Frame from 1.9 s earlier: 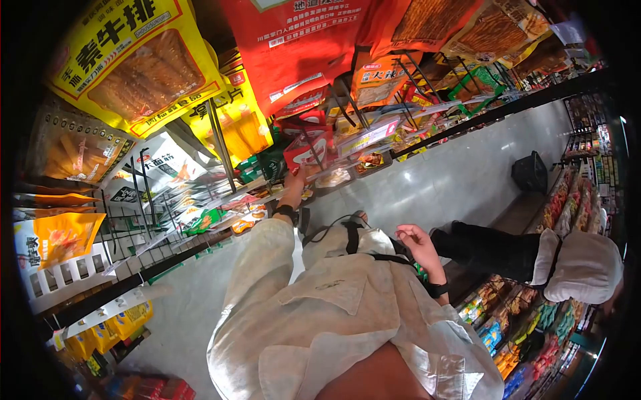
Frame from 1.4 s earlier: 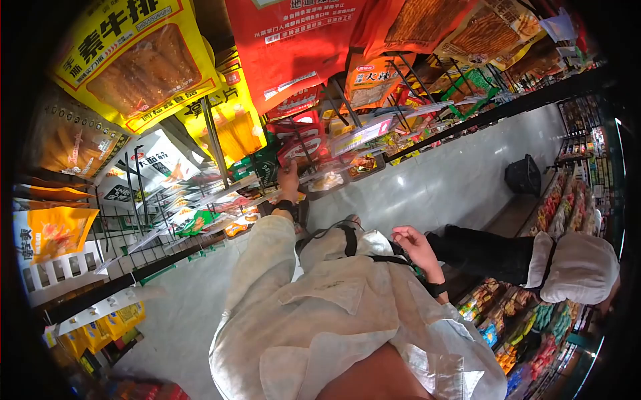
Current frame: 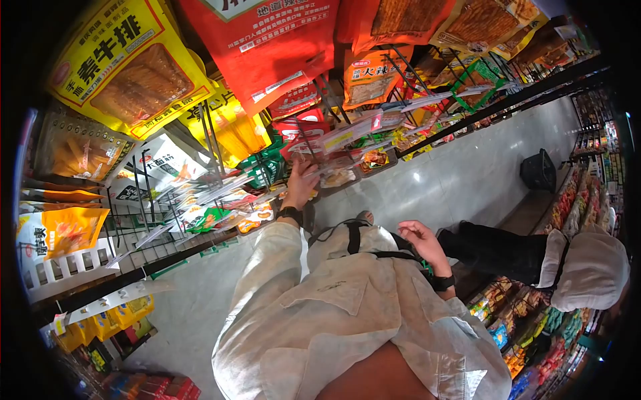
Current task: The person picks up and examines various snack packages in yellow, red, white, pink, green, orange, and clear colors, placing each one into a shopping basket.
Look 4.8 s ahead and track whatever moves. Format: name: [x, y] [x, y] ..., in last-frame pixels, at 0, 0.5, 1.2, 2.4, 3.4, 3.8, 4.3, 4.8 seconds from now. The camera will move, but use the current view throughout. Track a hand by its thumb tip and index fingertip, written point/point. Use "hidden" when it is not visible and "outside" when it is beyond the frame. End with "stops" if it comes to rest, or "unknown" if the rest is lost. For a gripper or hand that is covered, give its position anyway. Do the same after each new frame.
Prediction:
left hand: [295, 160]/[309, 161] [276, 239]/[279, 240] [288, 277]/[291, 276] [262, 340]/[264, 339] [287, 383]/[284, 380] [295, 388]/[294, 388] [300, 374]/[298, 373] [324, 344]/[322, 340]
right hand: [404, 231]/[401, 226] [406, 275]/[403, 274] [401, 293]/[399, 293] [376, 353]/[373, 354] [387, 310]/[384, 311] [389, 307]/[397, 307] [395, 314]/[402, 311] [402, 316]/[398, 314]

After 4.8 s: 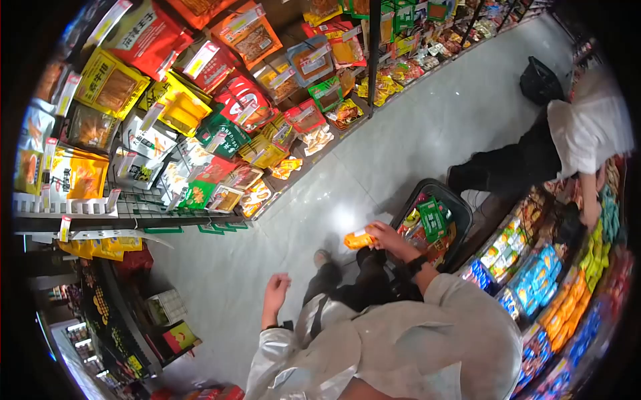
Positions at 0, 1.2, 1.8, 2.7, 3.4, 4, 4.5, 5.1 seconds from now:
small orange snack packet: [360, 239] [247, 274] [245, 279] [193, 310] [210, 300] [203, 320] [213, 300] [223, 271]
left hand: [286, 278]/[287, 276] [229, 285]/[236, 286] [231, 287]/[237, 292] [188, 312]/[191, 307] [210, 313]/[208, 307] [204, 332]/[201, 328] [212, 311]/[210, 306] [225, 286]/[218, 276]
right hand: [368, 230]/[365, 231] [257, 254]/[257, 257] [250, 261]/[249, 262] [196, 313]/[186, 300] [211, 291]/[208, 282] [205, 311]/[199, 304] [217, 287]/[212, 281] [230, 265]/[227, 252]

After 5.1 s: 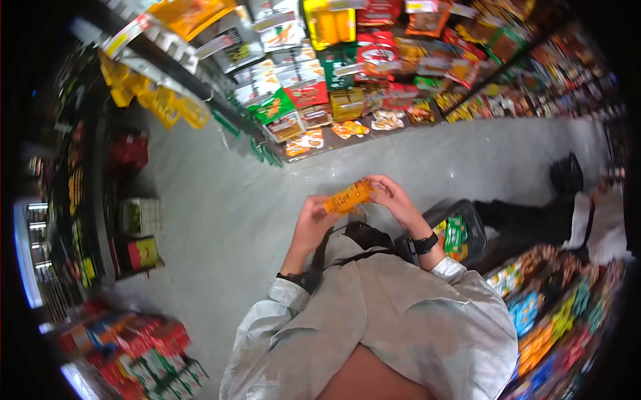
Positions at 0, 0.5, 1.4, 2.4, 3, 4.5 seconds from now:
small orange snack packet: [349, 197] [296, 227] [338, 270] [386, 253] [382, 242] [533, 314]
left hand: [337, 215]/[330, 201] [284, 234]/[282, 210] [315, 254]/[322, 260] [371, 240]/[374, 241] [363, 234]/[367, 229] [332, 255]/[334, 259]
right hand: [371, 194]/[366, 179] [314, 241]/[317, 222] [358, 276]/[355, 262] [391, 266]/[400, 250] [383, 260]/[385, 242] [531, 313]/[527, 316]

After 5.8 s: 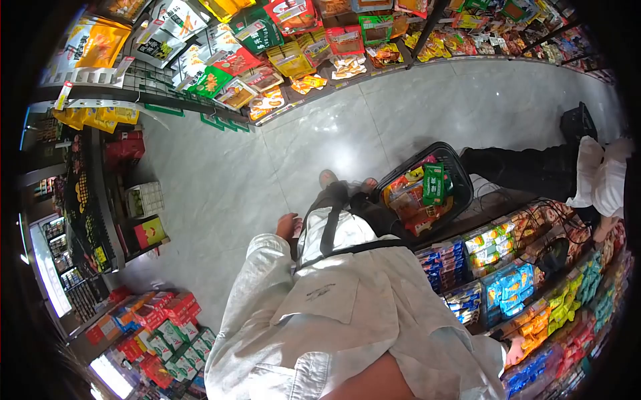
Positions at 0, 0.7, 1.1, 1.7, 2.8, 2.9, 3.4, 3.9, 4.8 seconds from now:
clear packet of red-brown snack: hidden hidden hidden hidden [399, 197] [399, 197] [399, 197] [398, 215] [408, 195]
left hand: [294, 214]/[297, 214] [285, 212]/[289, 212] [266, 198]/[270, 200] [242, 170]/[246, 170] [239, 190]/[244, 191] [239, 196]/[244, 197] [249, 227]/[254, 227] [256, 234]/[257, 237] [245, 202]/[247, 205]
right hand: [519, 344]/[519, 355] [543, 281]/[540, 285] [476, 207]/[474, 221] [333, 171]/[339, 171] [349, 185]/[350, 188] [348, 201]/[347, 205] [377, 193]/[377, 197] [406, 185]/[409, 186] [420, 199]/[422, 200]

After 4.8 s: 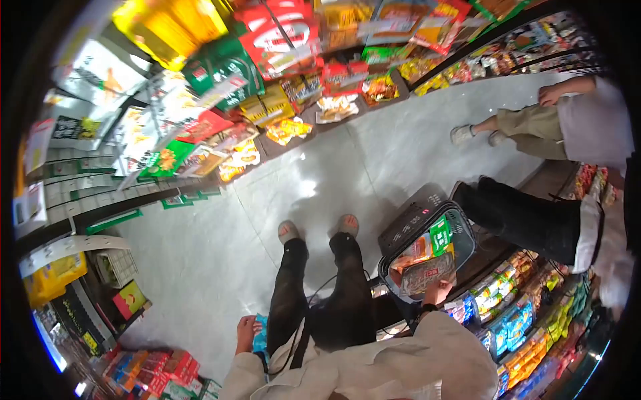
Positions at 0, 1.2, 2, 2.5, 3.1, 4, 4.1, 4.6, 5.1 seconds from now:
clear packet of red-brown snack: [427, 274] [283, 348] [270, 333] [274, 340] [279, 316] [278, 317] [276, 316] [282, 325] [260, 308]
left hand: [253, 317]/[256, 317] [231, 327]/[249, 321] [231, 318]/[241, 312] [237, 327]/[246, 318] [249, 328]/[255, 318] [248, 330]/[253, 320] [250, 331]/[253, 322] [251, 347]/[247, 350] [252, 348]/[241, 351]
right hand: [440, 279]/[442, 279] [330, 345]/[322, 348] [322, 346]/[316, 349] [326, 353]/[322, 357] unknown

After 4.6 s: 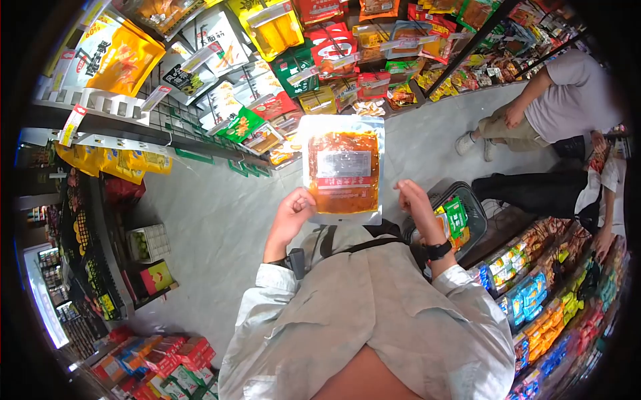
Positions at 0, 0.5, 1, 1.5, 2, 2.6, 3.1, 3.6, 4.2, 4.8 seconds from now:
clear packet of red-brown snack: [344, 168] [333, 155] [362, 171] [354, 208] [361, 189] [409, 165] [429, 94] [429, 77] [426, 48] [429, 43]
left hand: [314, 208]/[312, 204] [316, 202]/[310, 199] [335, 212]/[335, 193] [346, 204]/[351, 184] [337, 197]/[333, 194] [388, 161]/[385, 158] [407, 78]/[407, 80] [414, 57]/[409, 66] [409, 39]/[412, 44] [414, 37]/[417, 37]
right hand: [403, 183]/[397, 193] [386, 192]/[381, 199] [374, 198]/[374, 195] [364, 220]/[370, 216] [392, 192]/[397, 180] [436, 171]/[436, 161] [453, 97]/[450, 100] [448, 75]/[447, 80] [439, 43]/[438, 48] [441, 42]/[439, 47]

